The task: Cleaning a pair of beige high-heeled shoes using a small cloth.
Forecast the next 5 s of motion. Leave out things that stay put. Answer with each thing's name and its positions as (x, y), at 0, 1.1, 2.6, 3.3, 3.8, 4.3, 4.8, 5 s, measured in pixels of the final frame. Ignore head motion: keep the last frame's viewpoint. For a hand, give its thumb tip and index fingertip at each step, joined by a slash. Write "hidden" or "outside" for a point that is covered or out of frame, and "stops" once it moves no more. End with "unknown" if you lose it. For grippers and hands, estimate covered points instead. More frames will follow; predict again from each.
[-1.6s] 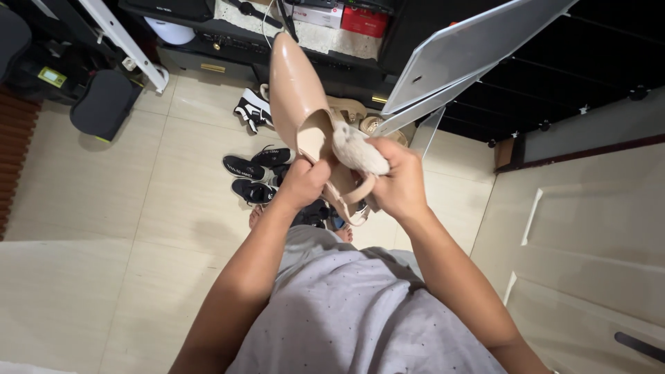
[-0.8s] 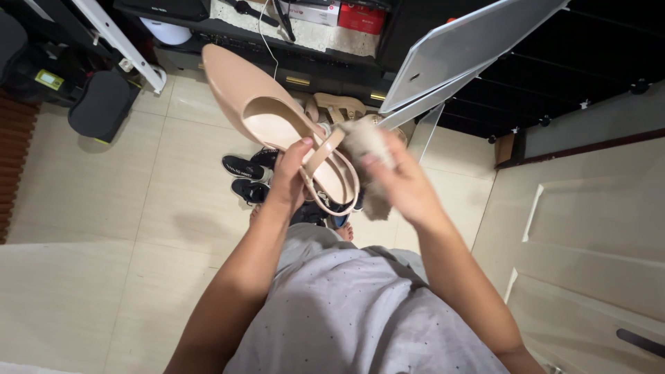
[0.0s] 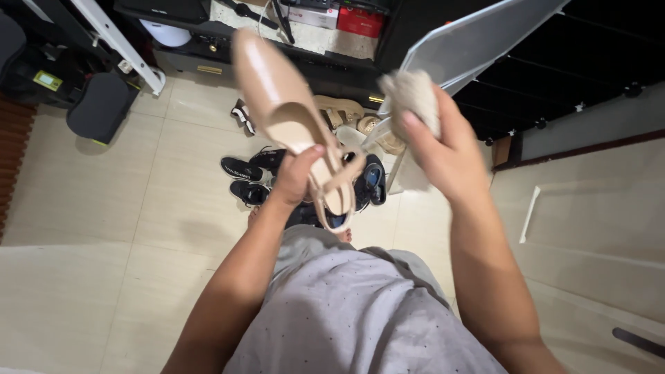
beige pointed high-heeled shoe: (296, 129) (283, 118) (304, 112) (294, 115) (257, 117) (314, 128) (346, 119) (323, 129)
small beige cloth: (412, 109) (338, 164) (303, 128) (301, 148) (348, 192) (366, 141) (368, 165) (344, 167)
left hand: (317, 149)/(331, 138) (280, 120)/(320, 128) (292, 138)/(326, 127) (282, 140)/(317, 135) (253, 122)/(305, 125) (328, 153)/(333, 152) (352, 182)/(316, 111) (314, 141)/(309, 92)
right hand: (405, 120)/(411, 90) (345, 208)/(332, 178) (306, 172)/(309, 113) (296, 216)/(295, 136) (376, 208)/(347, 183) (371, 144)/(364, 130) (355, 153)/(348, 150) (338, 168)/(339, 140)

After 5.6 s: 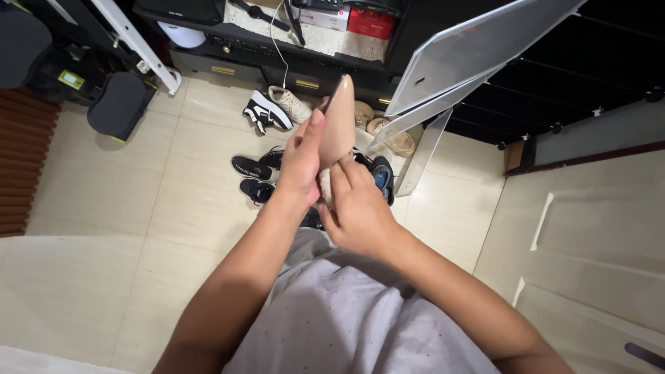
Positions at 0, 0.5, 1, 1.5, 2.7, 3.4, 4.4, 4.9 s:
beige pointed high-heeled shoe: (337, 135) (326, 128) (298, 133) (296, 145) (295, 183) (306, 157) (363, 167) (363, 178)
small beige cloth: (326, 185) (324, 176) (320, 182) (300, 199) (304, 227) (319, 209) (382, 193) (388, 203)
left hand: (307, 112)/(329, 110) (288, 115)/(330, 109) (254, 109)/(287, 100) (257, 136)/(305, 128) (263, 170)/(298, 160) (266, 142)/(297, 135) (331, 158)/(341, 166) (362, 202)/(369, 202)
right hand: (322, 208)/(332, 163) (305, 218)/(324, 157) (326, 252)/(318, 177) (285, 237)/(298, 172) (294, 258)/(297, 196) (331, 246)/(314, 196) (363, 207)/(360, 184) (374, 212)/(376, 203)

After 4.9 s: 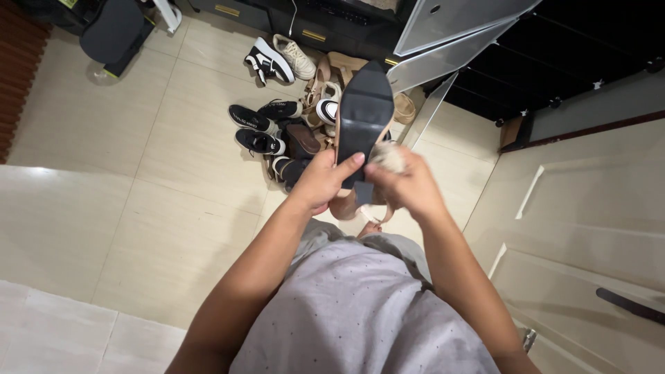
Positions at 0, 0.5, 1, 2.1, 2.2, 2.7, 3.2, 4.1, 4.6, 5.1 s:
beige pointed high-heeled shoe: (363, 133) (325, 118) (291, 98) (311, 70) (301, 84) (335, 112) (341, 117) (315, 105) (302, 89) (338, 105)
small beige cloth: (386, 161) (386, 157) (371, 127) (409, 123) (435, 119) (377, 127) (428, 111) (379, 153) (383, 131) (396, 143)
left hand: (359, 157)/(365, 159) (324, 108)/(340, 116) (333, 112)/(316, 107) (370, 96)/(336, 85) (324, 79)/(319, 84) (323, 92)/(348, 95) (325, 88)/(347, 95) (282, 90)/(320, 83) (322, 119)/(321, 92) (300, 68)/(338, 76)
right hand: (370, 169)/(374, 160) (392, 180)/(390, 144) (361, 130)/(363, 117) (454, 116)/(417, 96) (487, 114)/(443, 88) (365, 145)/(385, 92) (464, 100)/(429, 79) (365, 152)/(373, 131) (365, 133)/(373, 116) (377, 155)/(383, 116)

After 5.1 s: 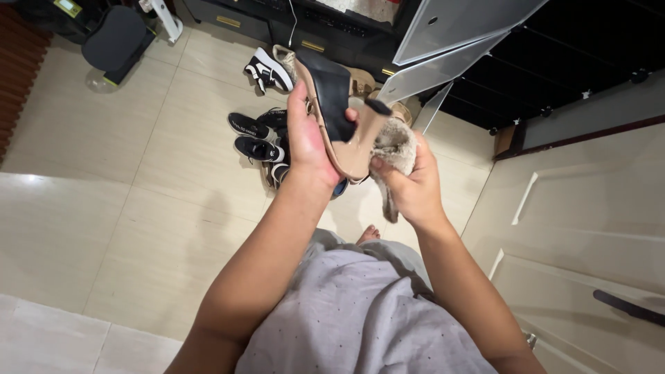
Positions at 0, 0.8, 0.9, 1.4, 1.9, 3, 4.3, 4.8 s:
beige pointed high-heeled shoe: (335, 116) (310, 97) (302, 93) (311, 93) (337, 103) (334, 136) (354, 138) (307, 119)
small beige cloth: (393, 154) (347, 166) (346, 168) (441, 135) (376, 172) (380, 184) (385, 182) (412, 190)
left hand: (297, 81)/(335, 88) (289, 95)/(330, 92) (281, 101)/(320, 92) (291, 101)/(323, 88) (314, 115)/(345, 107) (354, 148)/(351, 143) (347, 182)/(337, 116) (316, 151)/(302, 109)
right hand: (374, 165)/(379, 127) (349, 198)/(344, 144) (357, 201)/(345, 154) (459, 150)/(460, 110) (359, 178)/(360, 166) (391, 191)/(379, 176) (370, 186)/(368, 161) (406, 190)/(398, 178)

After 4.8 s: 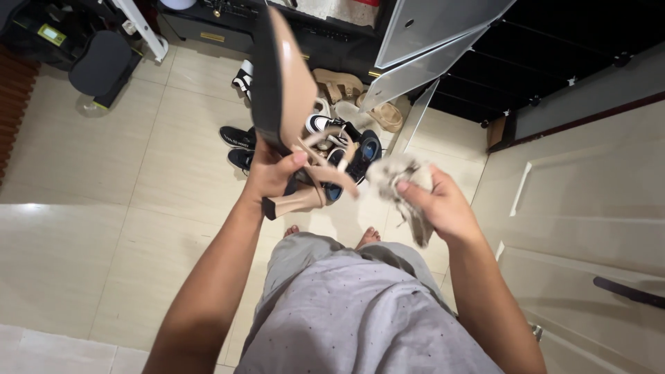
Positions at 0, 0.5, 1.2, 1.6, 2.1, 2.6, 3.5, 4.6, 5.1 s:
beige pointed high-heeled shoe: (293, 127) (350, 154) (389, 159) (403, 164) (437, 167) (456, 182) (391, 41) outside outside
small beige cloth: (402, 189) (372, 176) (404, 165) (424, 158) (438, 181) (496, 108) (395, 186) (562, 98) (661, 65)
left hand: (305, 157)/(288, 117) (344, 189)/(344, 151) (379, 194)/(376, 165) (389, 176)/(386, 190) (409, 166)/(397, 181) (425, 164)/(422, 193) (368, 63)/(390, 90) (544, 16)/(546, 48) (663, 46)/(638, 56)
right hand: (396, 189)/(387, 178) (375, 157)/(361, 146) (393, 169)/(392, 144) (404, 162)/(447, 118) (429, 186)/(438, 182) (492, 126)/(517, 88) (388, 166)/(383, 147) (557, 80)/(594, 70) outside

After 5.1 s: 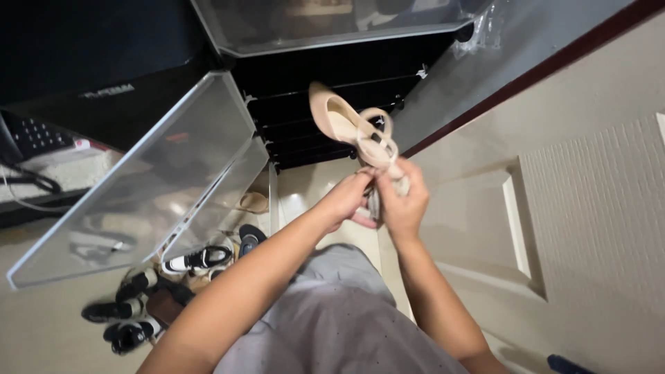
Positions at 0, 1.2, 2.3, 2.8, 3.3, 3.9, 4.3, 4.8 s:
beige pointed high-heeled shoe: (349, 125) (421, 17) (423, 10) (420, 10) (478, 4) hidden hidden hidden
small beige cloth: (384, 185) hidden (403, 64) (401, 68) (342, 156) (300, 228) (263, 227) (240, 202)
left hand: (374, 169)/(375, 162) (291, 176)/(276, 165) (300, 180)/(279, 169) (297, 185)/(272, 175) (287, 190)/(278, 182) (251, 255)/(244, 249) (231, 274)/(230, 267) (211, 287)/(208, 278)
right hand: (380, 175)/(393, 164) (409, 17)/(423, 9) (394, 42)/(405, 6) (397, 49)/(407, 10) (341, 139)/(337, 131) (288, 213)/(284, 202) (246, 219)/(242, 200) (220, 198)/(213, 179)

